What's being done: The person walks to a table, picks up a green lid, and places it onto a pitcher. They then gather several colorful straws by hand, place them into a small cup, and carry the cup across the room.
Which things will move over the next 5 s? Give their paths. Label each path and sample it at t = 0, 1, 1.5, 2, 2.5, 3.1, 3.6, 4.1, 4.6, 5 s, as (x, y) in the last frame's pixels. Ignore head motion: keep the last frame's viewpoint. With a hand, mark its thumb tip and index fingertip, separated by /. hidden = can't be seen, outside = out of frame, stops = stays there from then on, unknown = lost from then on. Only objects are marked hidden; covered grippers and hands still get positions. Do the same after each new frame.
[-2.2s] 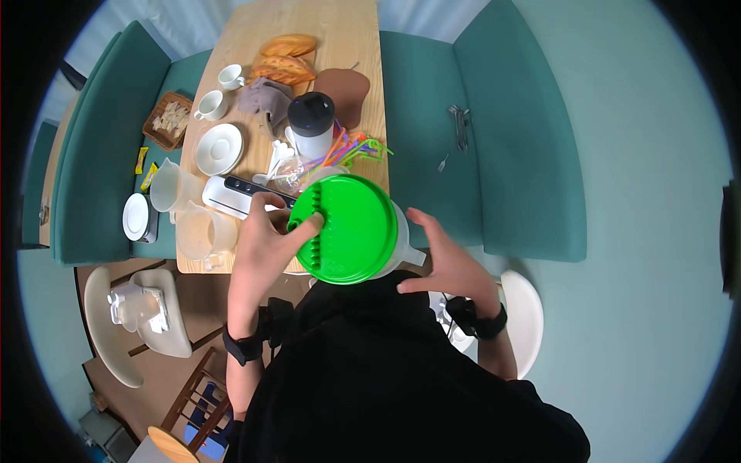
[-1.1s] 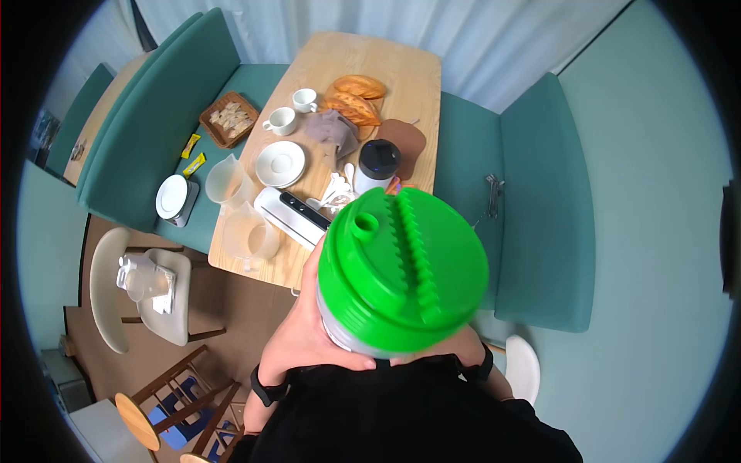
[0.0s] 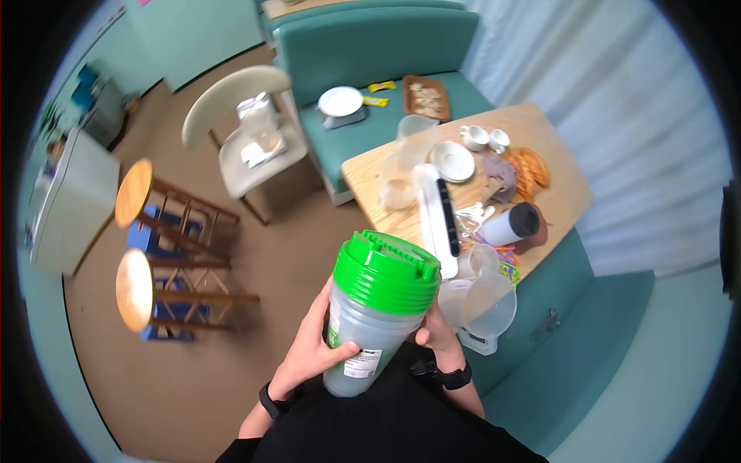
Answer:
stack of translucent cups with green lids: (377, 307) (158, 436) (124, 423) (74, 377) hidden (42, 309) (38, 262) (43, 218) (58, 164) (70, 139)
left hand: (365, 347)/(338, 275) outside/(165, 439) (152, 444)/(145, 430) (86, 391)/(80, 391) unknown
right hand: (416, 340)/(424, 260) (153, 444)/(145, 393) (118, 434)/(103, 400) (74, 385)/(67, 357) unknown

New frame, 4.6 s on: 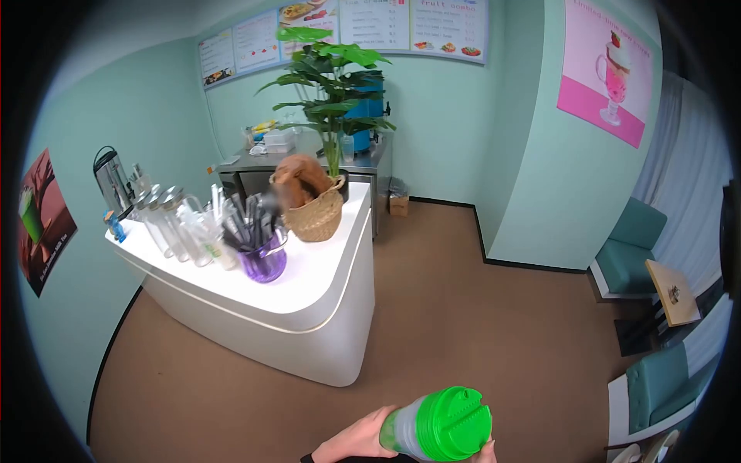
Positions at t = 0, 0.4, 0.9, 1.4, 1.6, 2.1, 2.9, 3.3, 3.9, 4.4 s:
stack of translucent cups with green lids: (440, 425) (456, 298) (463, 197) (461, 157) (443, 146) (386, 128) (313, 138) (277, 137) (233, 147) (217, 144)
left hand: (403, 451)/(402, 407) (432, 334)/(428, 303) (457, 204)/(448, 196) (460, 160)/(453, 157) (443, 146)/(437, 146) (388, 129)/(385, 126) (324, 140)/(316, 146) (282, 137)/(269, 138) (238, 142)/(229, 150) (216, 143)/(216, 150)
right hand: (472, 452)/(470, 400) (486, 298)/(485, 283) (464, 204)/(473, 192) (461, 162)/(460, 153) (447, 155)/(442, 146) (396, 135)/(385, 132) (324, 134)/(316, 135) (285, 135)/(278, 143) (240, 143)/(238, 148) (220, 143)/(221, 145)

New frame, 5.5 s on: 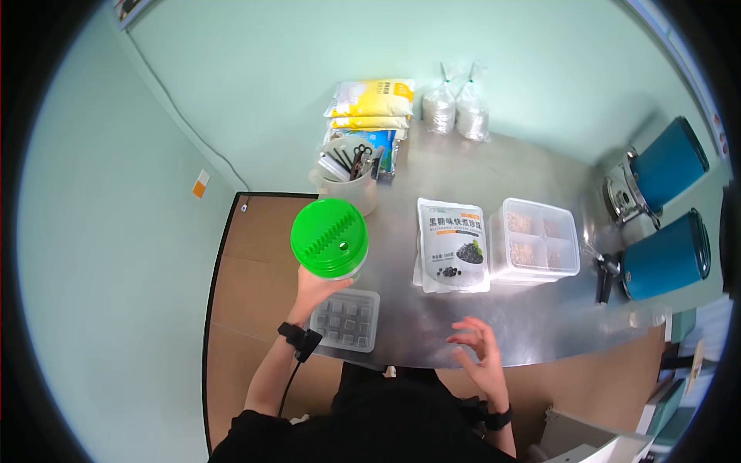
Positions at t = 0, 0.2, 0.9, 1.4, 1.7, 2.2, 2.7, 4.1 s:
left hand: (350, 281)/(341, 258) (349, 267)/(341, 244) (320, 284)/(294, 256) (395, 380)/(397, 386) (503, 445)/(503, 452) unknown
right hand: (455, 351)/(466, 320) (474, 365)/(488, 344) (427, 399)/(443, 385) (447, 421)/(454, 413) (494, 459)/(499, 454) outside (602, 445)/(603, 443) (670, 389)/(668, 390)

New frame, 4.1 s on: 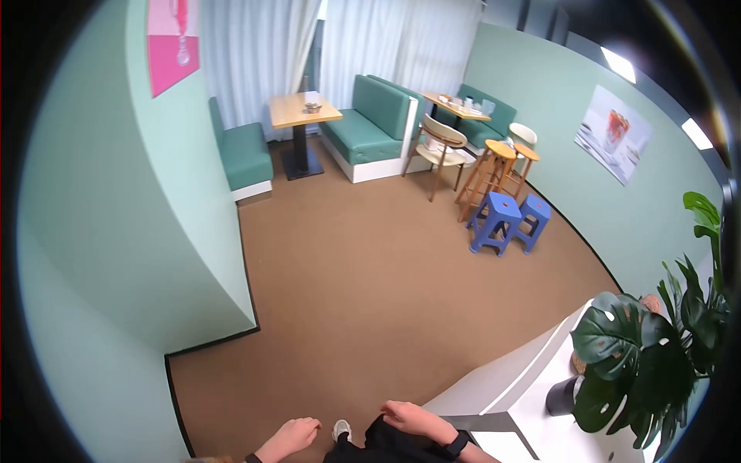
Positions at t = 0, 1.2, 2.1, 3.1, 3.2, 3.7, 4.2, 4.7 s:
left hand: (317, 430)/(319, 427) (465, 214)/(464, 217) (565, 210)/(565, 212) (594, 200)/(595, 201) (595, 202)/(596, 203) (594, 190)/(596, 190) (581, 168)/(582, 168) (569, 157)/(570, 157)
right hand: (383, 418)/(383, 409) (510, 248)/(511, 252) (583, 236)/(582, 239) (606, 215)/(605, 215) (607, 215)/(606, 215) (605, 202)/(605, 201) (594, 174)/(593, 171) (579, 167)/(577, 166)

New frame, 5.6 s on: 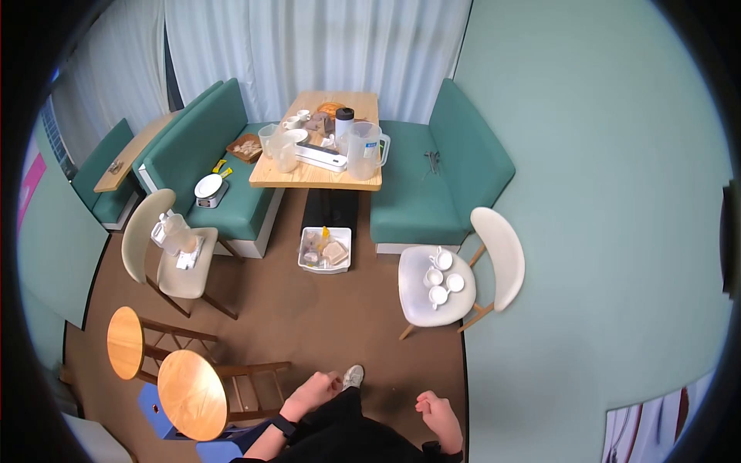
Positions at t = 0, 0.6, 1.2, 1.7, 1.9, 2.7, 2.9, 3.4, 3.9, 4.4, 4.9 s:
large clear measuring pitcher: (365, 152) (365, 152) (365, 152) (366, 149) (368, 152) (278, 374) (270, 414) outside outside hidden hidden
left hand: (332, 387)/(340, 382) (318, 303)/(323, 299) (334, 232)/(339, 229) (327, 229)/(330, 227) (323, 236)/(326, 232) (274, 404)/(252, 402) (273, 441)/(250, 448) outside unknown
right hand: (425, 401)/(421, 400) (410, 235)/(411, 235) (389, 143)/(395, 140) (375, 151)/(378, 153) (374, 154)/(376, 156) (306, 338)/(296, 334) (274, 379)/(273, 377) (200, 451)/(202, 447) outside unknown

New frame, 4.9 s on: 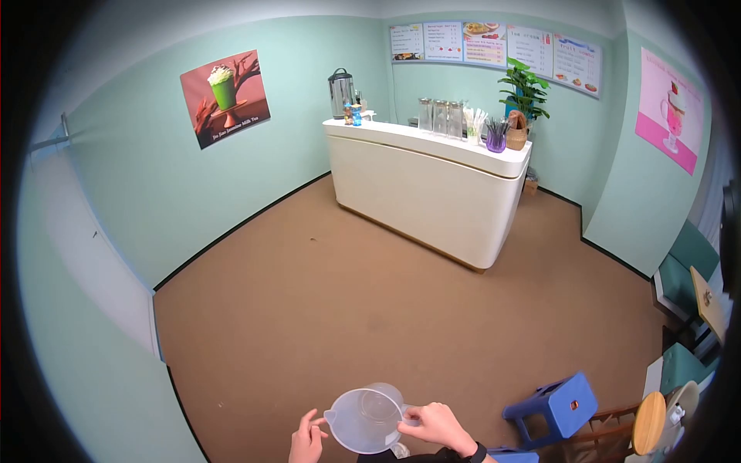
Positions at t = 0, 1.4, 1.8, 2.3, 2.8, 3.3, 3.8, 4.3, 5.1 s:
large clear measuring pitcher: (367, 419) (343, 170) (306, 166) (290, 153) (277, 139) (279, 135) (294, 127) (312, 121) (347, 113)
left hand: (318, 430)/(318, 413) (327, 175)/(331, 180) (297, 174)/(298, 178) (282, 156)/(283, 159) (270, 145)/(271, 147) (271, 139)/(274, 143) (288, 128)/(288, 132) (308, 122)/(309, 126) (346, 113)/(347, 114)
right hand: (401, 427)/(413, 424) (354, 167)/(360, 170) (315, 161)/(320, 163) (298, 151)/(302, 153) (284, 138)/(286, 139) (283, 133)/(286, 135) (297, 128)/(300, 130) (315, 121)/(317, 122) (348, 116)/(348, 117)

